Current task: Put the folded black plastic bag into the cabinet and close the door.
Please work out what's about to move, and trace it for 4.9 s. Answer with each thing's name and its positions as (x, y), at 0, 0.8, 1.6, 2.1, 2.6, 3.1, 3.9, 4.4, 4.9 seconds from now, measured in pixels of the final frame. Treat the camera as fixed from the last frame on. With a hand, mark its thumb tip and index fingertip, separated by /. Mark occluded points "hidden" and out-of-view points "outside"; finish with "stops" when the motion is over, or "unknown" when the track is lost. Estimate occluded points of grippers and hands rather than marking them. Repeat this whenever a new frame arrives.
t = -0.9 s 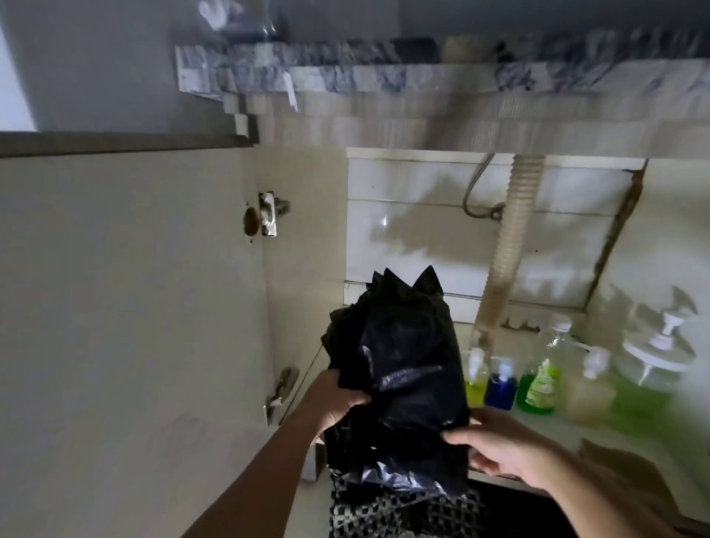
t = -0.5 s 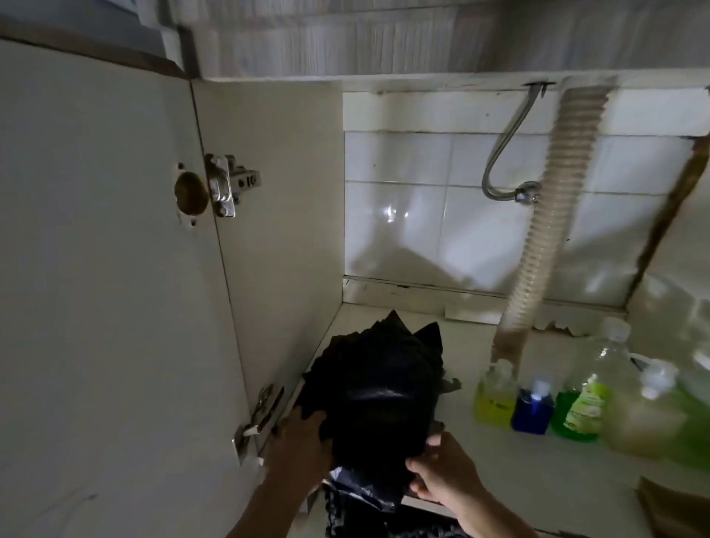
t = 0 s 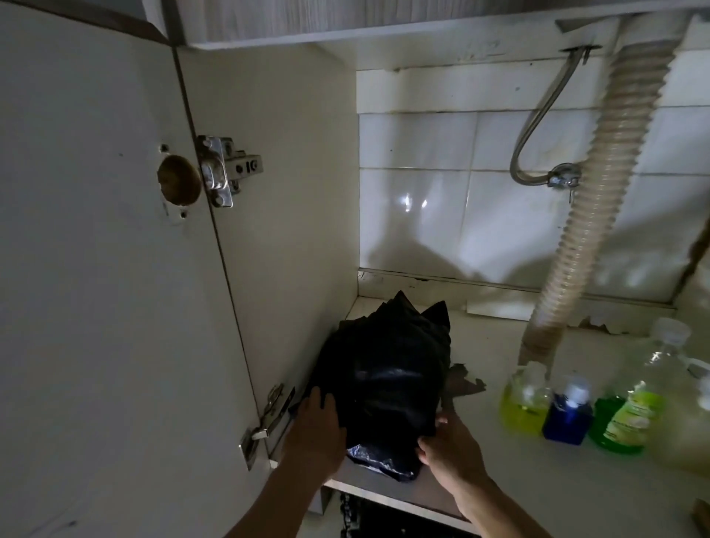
light wood cabinet door: (111, 300) (111, 300) (111, 300) (124, 431) (191, 517) (311, 433) (382, 368) (401, 339) (400, 325)
left hand: (341, 419)/(329, 383) outside outside unknown
right hand: (422, 448)/(422, 427) outside outside unknown

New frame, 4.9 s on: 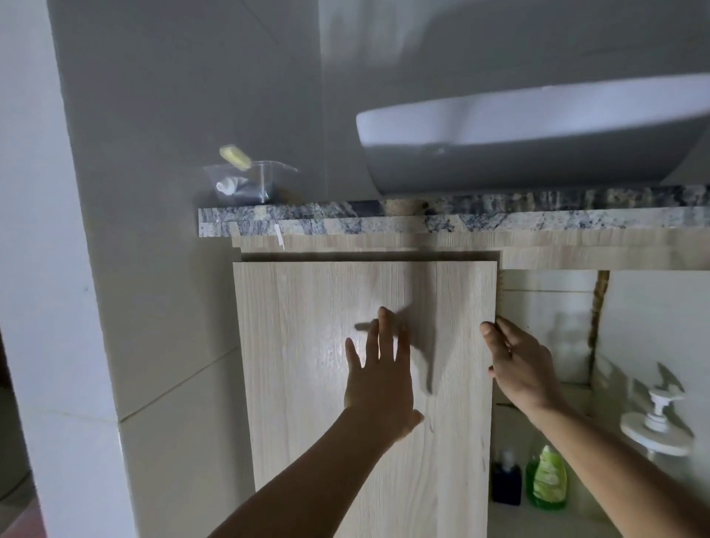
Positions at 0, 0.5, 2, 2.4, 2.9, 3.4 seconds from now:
light wood cabinet door: outside outside outside outside outside (709, 442)
left hand: (427, 406)/(404, 319) (448, 389)/(400, 318) outside (545, 386)/(460, 303) (523, 378)/(495, 283) (523, 373)/(493, 285)
right hand: (483, 321)/(480, 315) (523, 343)/(535, 362) outside (576, 339)/(562, 265) (561, 324)/(538, 255) (564, 318)/(536, 254)

